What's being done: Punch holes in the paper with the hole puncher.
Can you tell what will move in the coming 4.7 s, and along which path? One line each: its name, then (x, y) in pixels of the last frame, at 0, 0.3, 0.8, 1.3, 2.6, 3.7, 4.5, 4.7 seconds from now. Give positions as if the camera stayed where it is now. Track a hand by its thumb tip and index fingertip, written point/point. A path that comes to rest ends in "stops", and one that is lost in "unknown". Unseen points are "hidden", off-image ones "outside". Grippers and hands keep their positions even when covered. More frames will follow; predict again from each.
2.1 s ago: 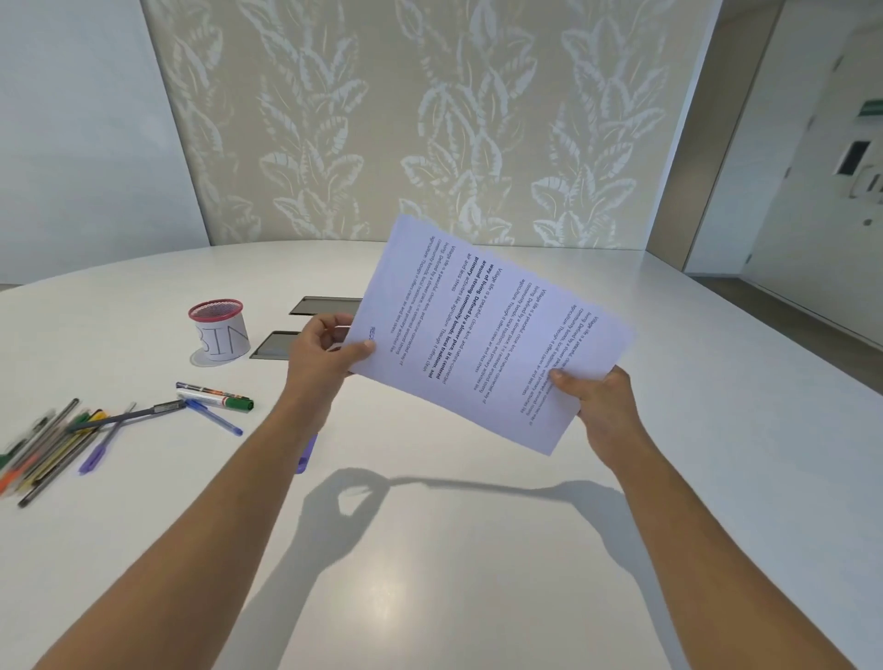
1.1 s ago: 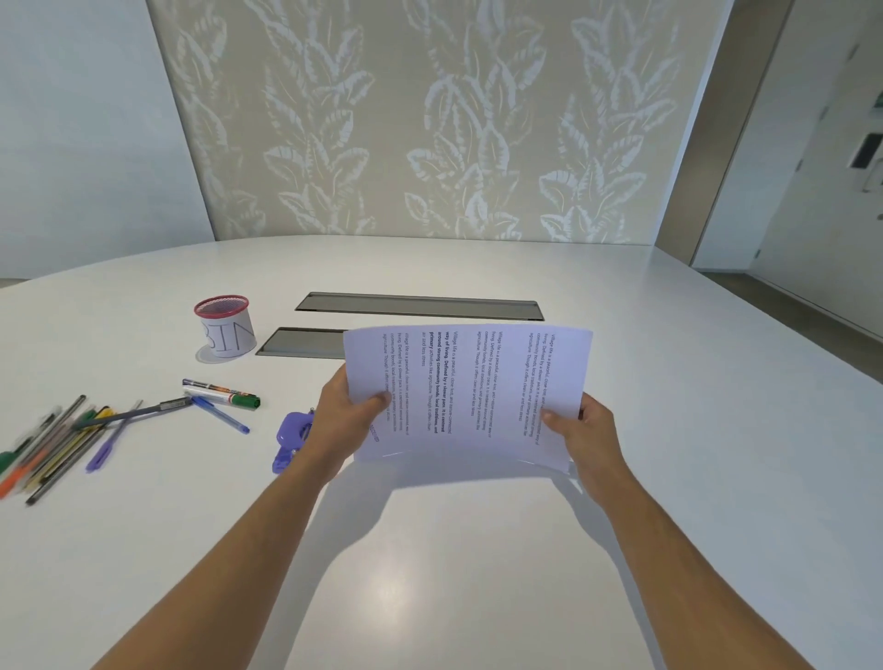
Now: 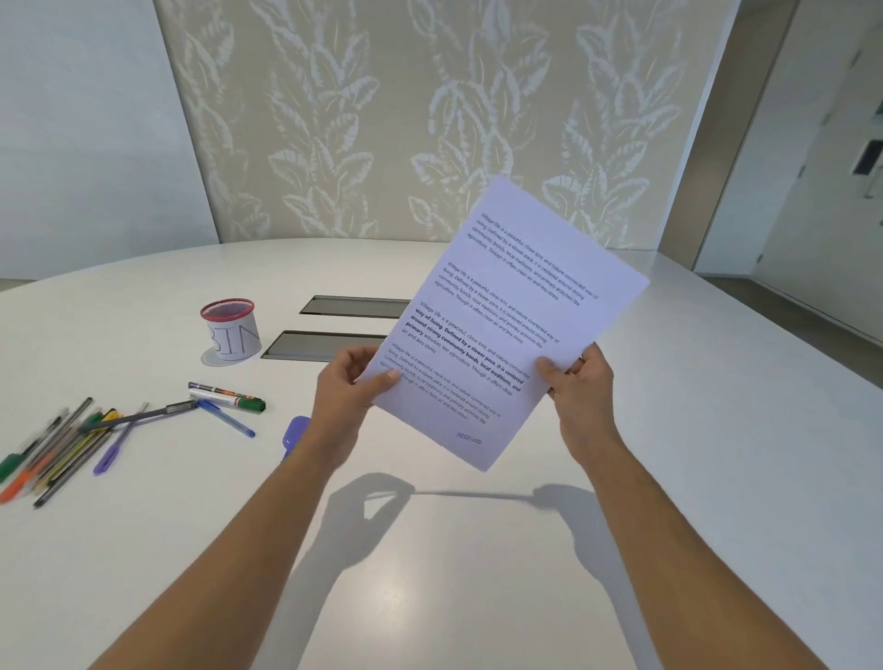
printed white paper sheets: (497, 321) (473, 295) (435, 360) (432, 359) (397, 442) (401, 456) stops
purple hole puncher: (295, 435) (295, 435) (295, 435) (295, 435) (299, 449) (331, 453) stops
left hand: (398, 377)/(383, 356) (401, 326)/(389, 303) (382, 338)/(370, 313) (379, 363)/(370, 341) (312, 384)/(318, 397) (326, 391)/(335, 393) (334, 407)/(336, 395) (332, 406)/(335, 394)
right hand: (537, 364)/(549, 340) (524, 327)/(533, 301) (486, 349)/(491, 319) (476, 374)/(478, 348) (439, 438)/(431, 428) (446, 448)/(438, 440) stops

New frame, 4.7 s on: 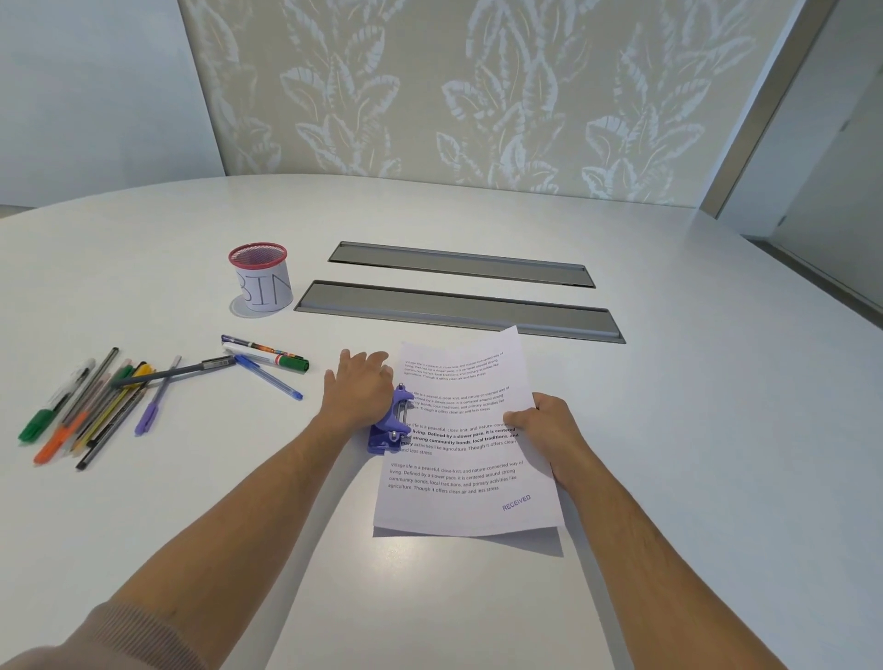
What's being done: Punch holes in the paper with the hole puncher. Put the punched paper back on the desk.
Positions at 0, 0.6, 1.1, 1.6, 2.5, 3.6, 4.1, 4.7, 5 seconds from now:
printed white paper sheets: (461, 431) (462, 432) (461, 433) (462, 434) (472, 425) (626, 330) (630, 335) (593, 304) (600, 313)
purple hole puncher: (389, 421) (388, 422) (388, 422) (390, 422) (393, 423) (465, 450) stops
left hand: (381, 369)/(382, 356) (378, 371)/(380, 354) (372, 374)/(374, 357) (384, 371)/(377, 357) (393, 368)/(387, 368) (559, 323)/(547, 300) (555, 356)/(544, 332) (556, 363)/(542, 336) (578, 388)/(556, 364)
right hand: (507, 424)/(499, 413) (507, 423)/(500, 412) (507, 422)/(500, 412) (507, 421)/(498, 410) (518, 421)/(509, 407) (672, 363)/(693, 345) (661, 387)/(673, 368) (654, 423)/(675, 416) (646, 420)/(661, 392)

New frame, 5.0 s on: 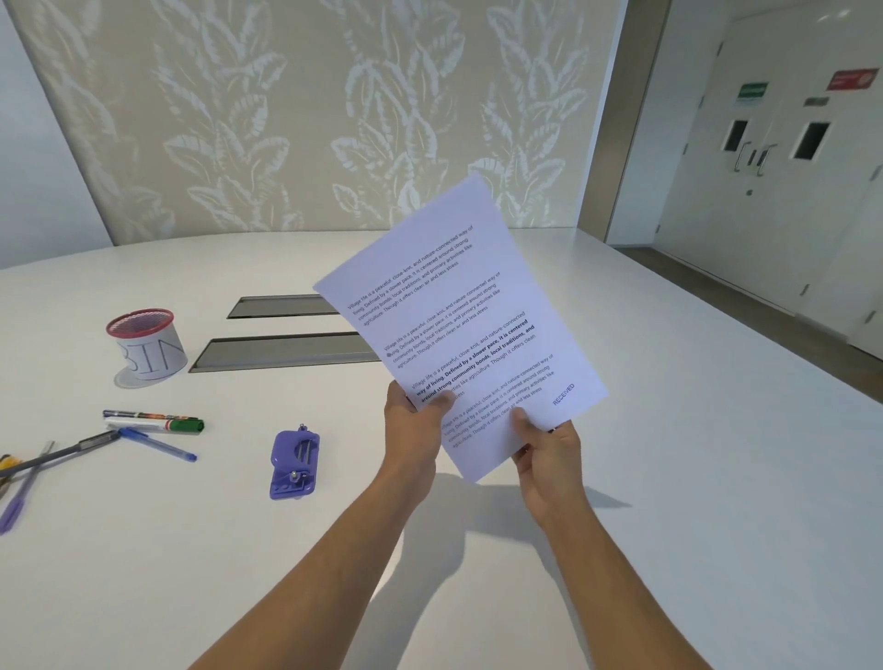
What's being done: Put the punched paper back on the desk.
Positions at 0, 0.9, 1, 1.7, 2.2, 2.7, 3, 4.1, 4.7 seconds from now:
printed white paper sheets: (459, 327) (475, 344) (465, 370) (468, 387) (486, 363) (472, 372) (476, 389) (506, 419) (507, 418)
left hand: (450, 396)/(431, 379) (377, 352)/(368, 334) (377, 368)/(371, 347) (378, 393)/(369, 372) (398, 382)/(372, 379) (437, 400)/(421, 391) (429, 403)/(418, 386) (453, 422)/(453, 414) (444, 428)/(452, 428)
right hand: (513, 413)/(522, 387) (557, 368)/(558, 345) (546, 384)/(550, 363) (542, 405)/(542, 391) (546, 409)/(550, 389) (520, 435)/(526, 411) (569, 419)/(578, 402) (586, 438)/(577, 423) (580, 440)/(574, 423)

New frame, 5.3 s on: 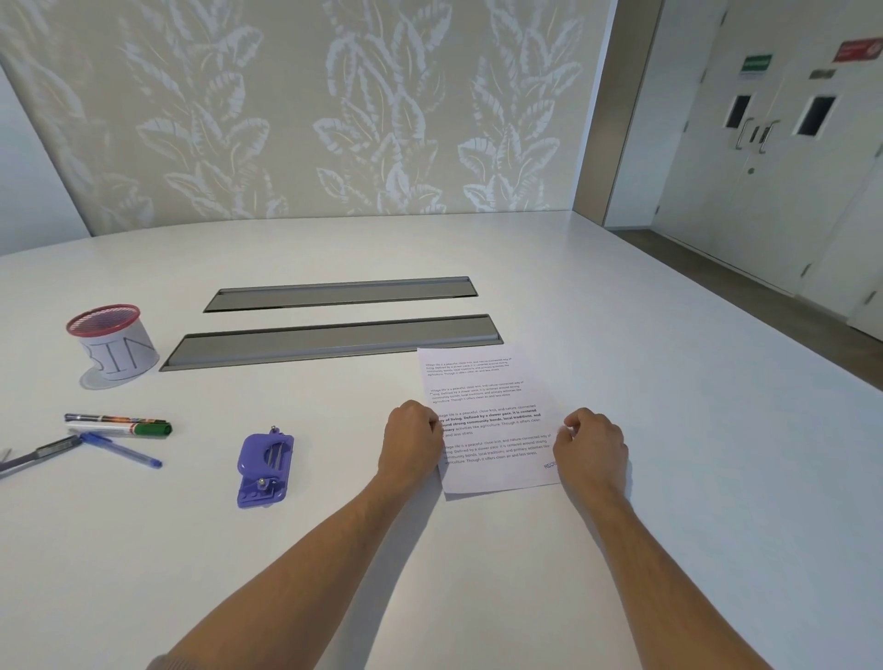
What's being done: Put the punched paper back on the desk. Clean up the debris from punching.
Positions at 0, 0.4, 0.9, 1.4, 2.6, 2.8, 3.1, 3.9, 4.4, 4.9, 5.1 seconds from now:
purple hole puncher: (263, 468) (263, 468) (263, 468) (257, 471) (210, 471) stops
left hand: (426, 429)/(422, 445) (413, 413)/(412, 408) (264, 415)/(267, 412) (254, 441)/(245, 441) (196, 442)/(184, 441) (227, 429)/(223, 419) (270, 435)/(266, 436) (268, 441)/(261, 440) (271, 436)/(263, 436) (275, 440)/(275, 436) (304, 439)/(307, 425)
right hand: (572, 429)/(570, 425) (514, 409)/(520, 405) (363, 444)/(376, 422) (340, 463)/(363, 436) (342, 463)/(363, 436) (342, 462)/(363, 437) (340, 463)/(363, 434) (341, 463)/(362, 434) (341, 464)/(363, 436) (356, 419)/(359, 416) (372, 402)/(353, 415)

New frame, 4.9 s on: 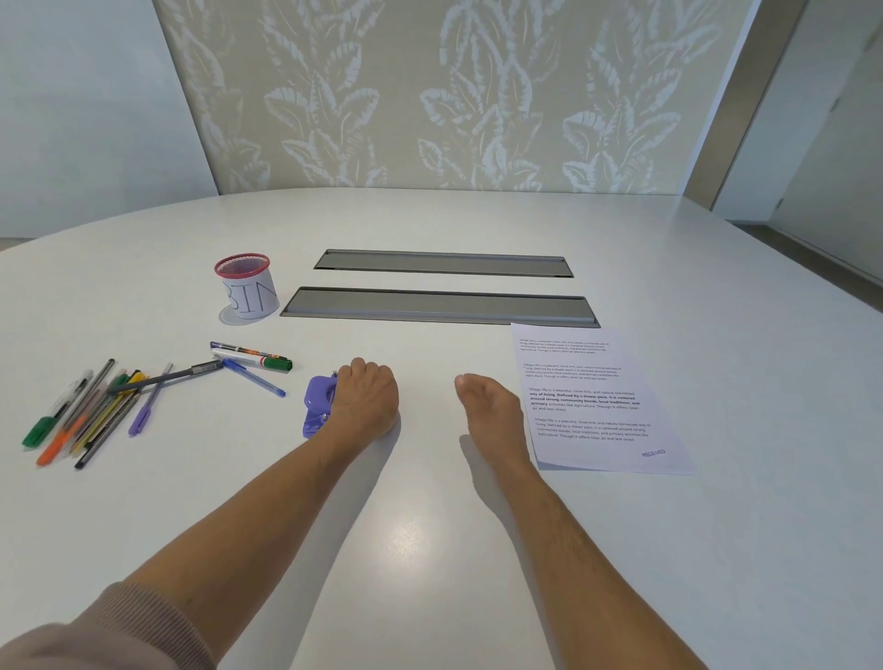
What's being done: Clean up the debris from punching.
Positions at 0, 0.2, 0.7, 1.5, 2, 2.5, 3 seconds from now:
tiny white paper chad: hidden hidden hidden (433, 411) (386, 368) (309, 291) hidden
left hand: (380, 388)/(380, 385) (408, 391)/(410, 378) (455, 387)/(463, 393) (290, 357)/(295, 356) (259, 385)/(259, 371) (266, 353)/(267, 338) (258, 351)/(266, 340)
right hand: (460, 378)/(460, 377) (477, 364)/(456, 375) (494, 367)/(442, 363) (464, 348)/(413, 356) (405, 304)/(359, 318) (319, 230)/(283, 249) (258, 191)/(247, 216)

